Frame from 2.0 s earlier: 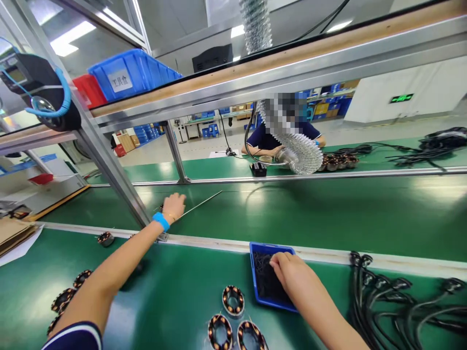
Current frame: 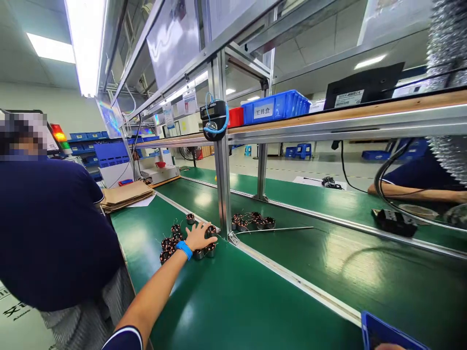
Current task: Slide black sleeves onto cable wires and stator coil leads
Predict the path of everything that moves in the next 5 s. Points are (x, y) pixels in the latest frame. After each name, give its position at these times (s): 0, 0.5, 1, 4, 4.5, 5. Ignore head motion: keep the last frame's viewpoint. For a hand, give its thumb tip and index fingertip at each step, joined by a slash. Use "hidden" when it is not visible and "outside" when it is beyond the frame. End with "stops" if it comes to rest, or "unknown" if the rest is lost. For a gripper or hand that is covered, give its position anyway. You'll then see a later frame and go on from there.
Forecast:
copper-wound stator: hidden (231, 287) outside (324, 326) stops
left hand: (218, 241)/(213, 228) (237, 290)/(240, 279) outside outside outside outside

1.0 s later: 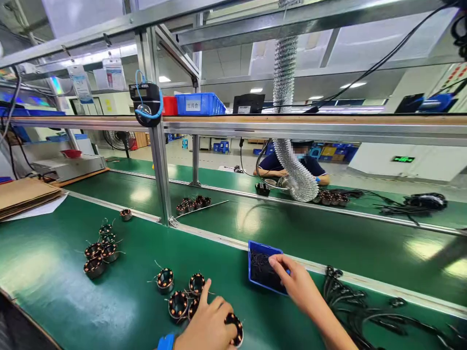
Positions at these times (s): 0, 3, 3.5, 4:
copper-wound stator: (232, 331) (234, 259) stops
copper-wound stator: (195, 309) (232, 346) (233, 345) (233, 324)
left hand: (242, 349)/(233, 333) outside outside (244, 335)/(237, 334)
right hand: (270, 262)/(268, 270) (254, 336)/(249, 331) (250, 340)/(246, 336) (258, 341)/(247, 316)

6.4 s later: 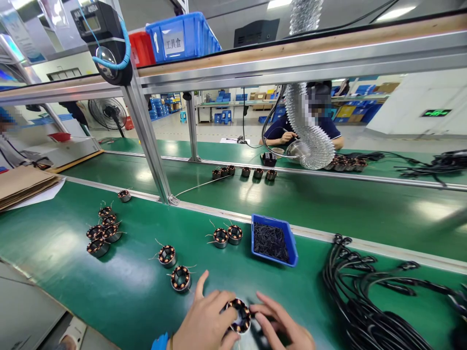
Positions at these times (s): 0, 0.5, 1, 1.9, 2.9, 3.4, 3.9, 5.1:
copper-wound stator: (238, 316) (230, 295) (227, 260) stops
copper-wound stator: (181, 278) (181, 278) (180, 278) (221, 280) (221, 280) (221, 280) (226, 318) (223, 291)
copper-wound stator: (167, 256) (167, 256) (166, 256) (224, 328) (233, 336) (193, 277) (192, 257) (192, 257)
left hand: (242, 335)/(236, 320) (236, 304)/(234, 296) (180, 283)/(177, 260) outside outside (186, 295)/(192, 292) (241, 331)/(232, 320) (233, 309)/(229, 294)

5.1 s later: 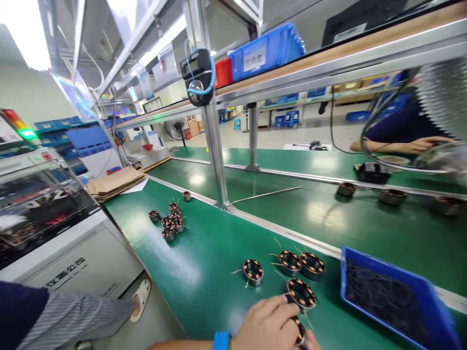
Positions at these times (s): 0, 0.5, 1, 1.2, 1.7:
copper-wound stator: (293, 332) (283, 310) stops
copper-wound stator: hidden hidden (222, 258) (234, 263) (234, 263)
copper-wound stator: hidden hidden (207, 264) (216, 269) (216, 269)
copper-wound stator: hidden hidden (218, 278) (238, 333) outside
left hand: outside/(302, 340) (182, 227)/(177, 218) (213, 291)/(218, 281) (242, 338)/(243, 338) outside

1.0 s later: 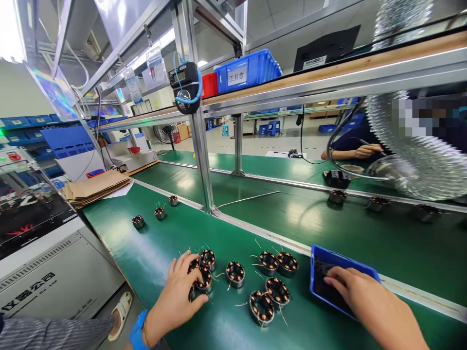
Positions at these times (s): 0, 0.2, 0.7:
copper-wound stator: (207, 260) (219, 264) (219, 264)
copper-wound stator: (192, 266) (201, 271) (201, 271)
copper-wound stator: (203, 280) (221, 332) outside
left hand: (198, 293)/(203, 282) (224, 336)/(225, 336) outside
right hand: (328, 276)/(327, 280) (330, 276)/(331, 281) (358, 290)/(343, 284)

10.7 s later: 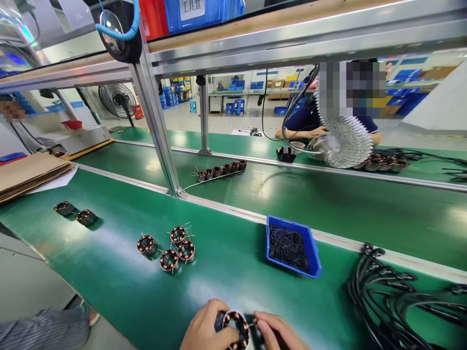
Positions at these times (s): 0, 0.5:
left hand: (239, 347)/(241, 339) (231, 337)/(235, 333)

